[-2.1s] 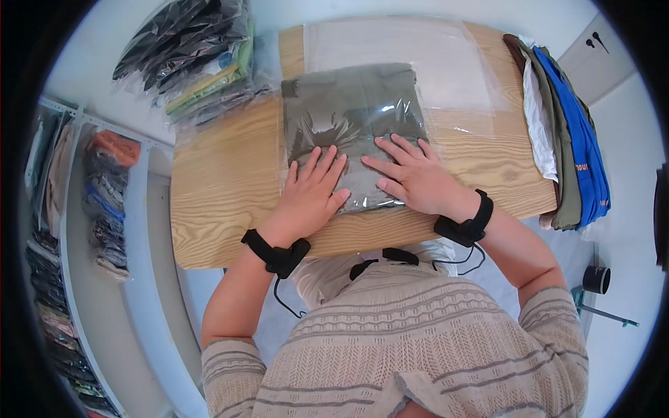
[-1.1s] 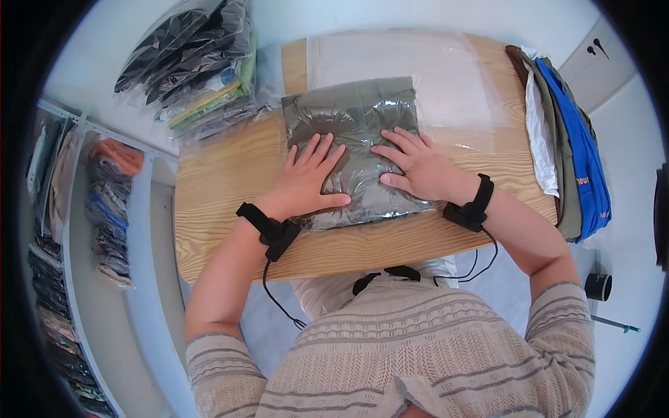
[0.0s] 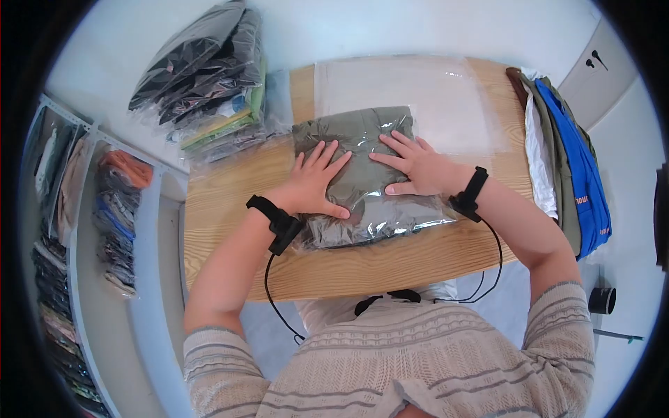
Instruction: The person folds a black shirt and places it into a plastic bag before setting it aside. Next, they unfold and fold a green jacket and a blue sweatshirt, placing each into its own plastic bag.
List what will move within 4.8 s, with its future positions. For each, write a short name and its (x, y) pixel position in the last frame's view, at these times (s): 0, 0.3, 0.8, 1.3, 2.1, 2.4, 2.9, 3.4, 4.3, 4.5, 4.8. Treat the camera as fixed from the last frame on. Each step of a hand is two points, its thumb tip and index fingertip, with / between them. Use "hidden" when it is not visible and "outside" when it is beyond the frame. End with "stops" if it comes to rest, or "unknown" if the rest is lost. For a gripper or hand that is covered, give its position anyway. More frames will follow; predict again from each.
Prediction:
olive green garment in plastic bag: (362, 176) (363, 176) (360, 171) (359, 173) (357, 162) (349, 152) (343, 194) (345, 228) (332, 210) (294, 142) (189, 20)
left hand: (343, 219)/(347, 155) (344, 219)/(347, 155) (346, 218)/(347, 155) (351, 256)/(360, 205) (341, 236)/(342, 201) (302, 222)/(296, 199) (205, 210)/(207, 202) (258, 222)/(260, 225) (261, 200)/(273, 182) (181, 98)/(206, 87) (99, 61)/(113, 51)
right hand: (388, 194)/(374, 156) (388, 191)/(374, 155) (394, 228)/(381, 194) (385, 247)/(379, 206) (426, 211)/(422, 196) (428, 158)/(422, 144) (391, 87)/(393, 79) (412, 219)/(417, 179) (450, 234)/(455, 209) (470, 226)/(467, 207) (469, 227)/(470, 207)

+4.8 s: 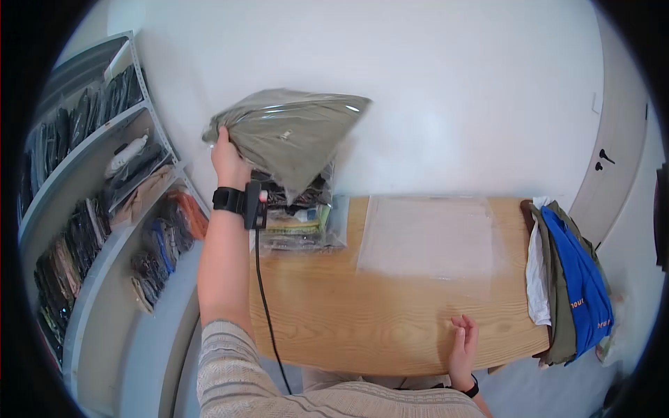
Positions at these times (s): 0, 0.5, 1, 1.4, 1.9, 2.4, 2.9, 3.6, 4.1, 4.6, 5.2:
blue sweatshirt: (583, 282) (583, 282) (583, 282) (583, 282) (583, 282) (589, 291) (614, 252) (529, 278) (495, 325) (415, 311) (393, 331)
left hand: (227, 130)/(238, 129) (239, 152)/(246, 153) (231, 153)/(244, 156) (293, 261)/(293, 252) (325, 325)/(328, 319) (324, 326)/(328, 320) (326, 324)/(330, 318) (363, 327)/(357, 294) (397, 306)/(405, 289) (293, 259)/(290, 247) (338, 272)/(337, 269)
right hand: (460, 329)/(464, 316) (458, 328)/(461, 315) (457, 328)/(461, 315) (451, 328)/(456, 316) (544, 270)/(549, 261) (572, 253)/(572, 254) (648, 180)/(644, 174) unknown

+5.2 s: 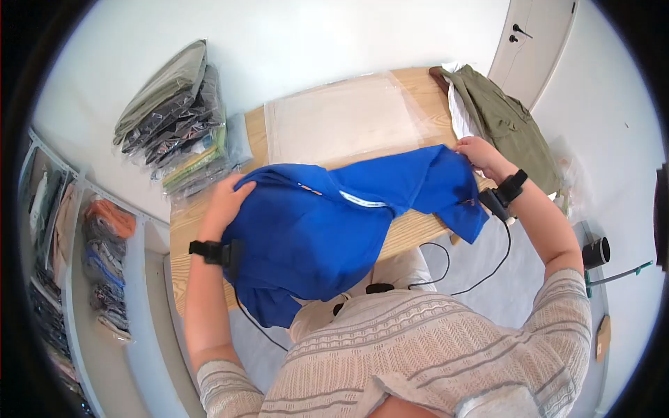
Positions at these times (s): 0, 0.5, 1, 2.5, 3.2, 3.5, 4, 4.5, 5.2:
blue sweatshirt: (329, 219) (319, 226) (342, 183) hidden (376, 140) (376, 140) (362, 160) (358, 163) (367, 145)
left hand: (249, 182)/(248, 181) (258, 185)/(254, 181) (221, 164)/(221, 164) unknown
right hand: (458, 147)/(451, 146) (404, 186)/(396, 179) (449, 62)/(434, 66) unknown

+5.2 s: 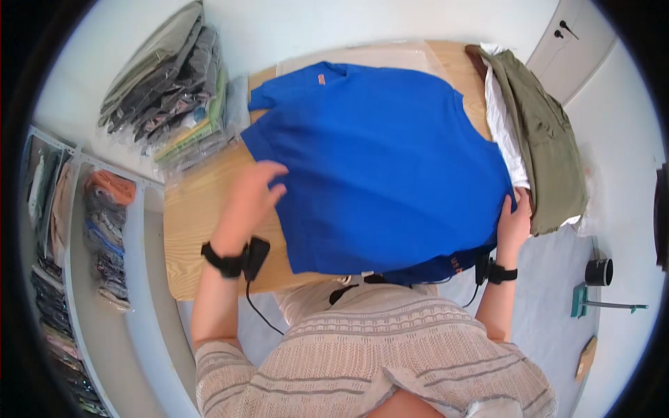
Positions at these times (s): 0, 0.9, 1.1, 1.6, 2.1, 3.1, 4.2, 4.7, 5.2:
blue sweatshirt: (382, 167) (379, 189) (374, 189) (368, 205) (350, 158) (361, 165) (387, 161) (378, 166) (356, 164)
left hand: (282, 194)/(282, 173) (288, 290)/(285, 268) (289, 290)/(285, 268) (264, 278)/(268, 266) (249, 192)/(238, 176) (243, 221)/(241, 208) (262, 168)/(267, 148) (248, 192)/(246, 168) (235, 193)/(225, 171)
right hand: (510, 196)/(521, 186) (475, 253)/(484, 240) (437, 277)/(443, 256) (511, 264)/(504, 251) (485, 101)/(474, 104) (481, 198)/(490, 190) (482, 200)/(490, 182) (484, 202)/(489, 189) (488, 202)/(492, 196)

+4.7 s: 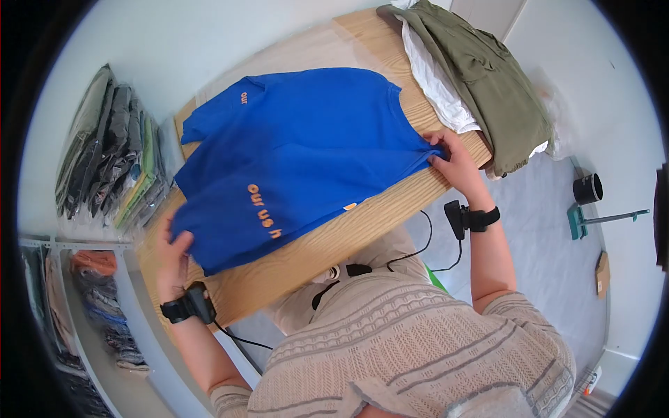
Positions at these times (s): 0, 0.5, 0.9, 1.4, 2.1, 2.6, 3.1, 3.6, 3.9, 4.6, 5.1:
blue sweatshirt: (303, 162) (287, 166) (283, 165) (288, 186) (289, 179) (277, 179) (285, 185) (289, 180) (292, 184) (311, 181) (299, 180)
left hand: (192, 232)/(185, 209) (185, 235)/(171, 217) (232, 268)/(219, 234) (233, 292)/(232, 264) (176, 206)/(176, 189) (185, 137)/(184, 122) (204, 119)/(212, 101) (199, 120)/(203, 96) (200, 119)/(208, 97) (206, 182)/(203, 174) (193, 183)/(192, 180)
right hand: (431, 160)/(432, 144) (437, 158)/(438, 150) (436, 158)/(437, 150) (448, 180)/(444, 169) (282, 67)/(300, 67) (234, 100)/(227, 98) (225, 87)/(228, 93) (239, 52)/(247, 66) (236, 68)/(240, 75) (334, 78)/(337, 64) (334, 73)/(339, 72)

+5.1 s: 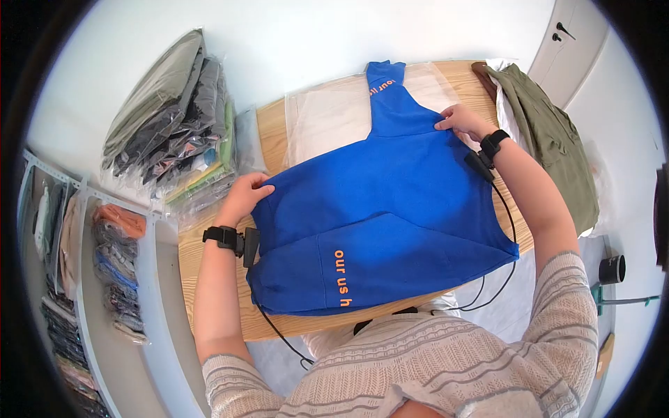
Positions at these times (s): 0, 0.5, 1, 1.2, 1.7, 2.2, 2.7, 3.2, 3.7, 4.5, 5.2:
blue sweatshirt: (378, 217) (381, 227) (387, 243) (390, 234) (412, 227) (417, 231) (401, 237) (401, 240) (402, 243) (374, 243) (381, 242)
left hand: (272, 189)/(271, 186) (256, 213)/(256, 205) (257, 245)/(266, 228) (255, 211)/(265, 190) (406, 132)/(420, 120) (422, 131)/(426, 127) (385, 299)/(396, 264) (371, 308)/(372, 300) (389, 374)/(397, 356) (245, 231)/(241, 215) (283, 265)/(281, 237)
right hand: (435, 125)/(438, 123) (473, 138)/(488, 148) (488, 207)/(483, 202) (492, 180)/(494, 177) (476, 193)/(487, 188) (475, 194)/(486, 186) (493, 185)/(491, 180) (495, 185)/(487, 165) (490, 189)/(479, 180) (479, 172)/(482, 181) (486, 185)/(482, 174)

